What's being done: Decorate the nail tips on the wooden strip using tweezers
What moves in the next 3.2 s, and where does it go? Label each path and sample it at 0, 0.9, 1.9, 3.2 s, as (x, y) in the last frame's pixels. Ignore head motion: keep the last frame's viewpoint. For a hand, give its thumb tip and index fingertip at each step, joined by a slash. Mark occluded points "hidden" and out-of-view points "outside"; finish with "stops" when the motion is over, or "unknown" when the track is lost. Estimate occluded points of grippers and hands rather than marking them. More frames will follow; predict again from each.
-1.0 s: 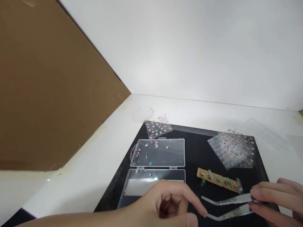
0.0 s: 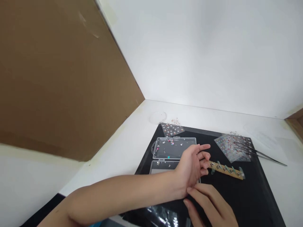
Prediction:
left hand: (200, 147)/(208, 148) (160, 131)/(164, 129) (158, 130)/(166, 132) (164, 134)/(172, 135)
right hand: (188, 197)/(183, 193) (195, 189)/(191, 192) (188, 182)/(189, 185) (186, 187)/(190, 176)

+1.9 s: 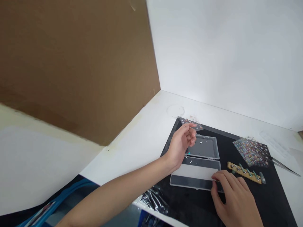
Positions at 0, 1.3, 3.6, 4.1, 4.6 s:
left hand: (191, 125)/(194, 128) (197, 130)/(200, 132) unknown
right hand: (216, 179)/(213, 181) (216, 183)/(216, 174) (239, 158)/(239, 169) (238, 161)/(239, 169) (255, 161)/(252, 170)

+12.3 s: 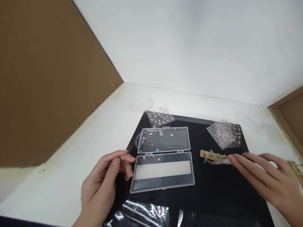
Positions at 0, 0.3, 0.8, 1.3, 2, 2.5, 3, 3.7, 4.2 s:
curved metal tweezers: (226, 162) (231, 160) (232, 145) (234, 145) (237, 141) (248, 128) (234, 133) (233, 132) (230, 134)
left hand: (121, 155)/(127, 152) (121, 157)/(128, 154) (124, 161)/(134, 158) (126, 163)/(137, 164) (130, 165)/(140, 166) (184, 173)/(194, 158) (204, 157)/(204, 141) (200, 157)/(202, 138) (201, 156)/(204, 134)
right hand: (249, 166)/(233, 159) (247, 160)/(230, 156) (229, 147)/(227, 151) (226, 146)/(230, 152) (231, 141)/(239, 146) (244, 130)/(244, 134) (247, 137)/(243, 137) (243, 134)/(242, 135) (242, 138)/(237, 137)

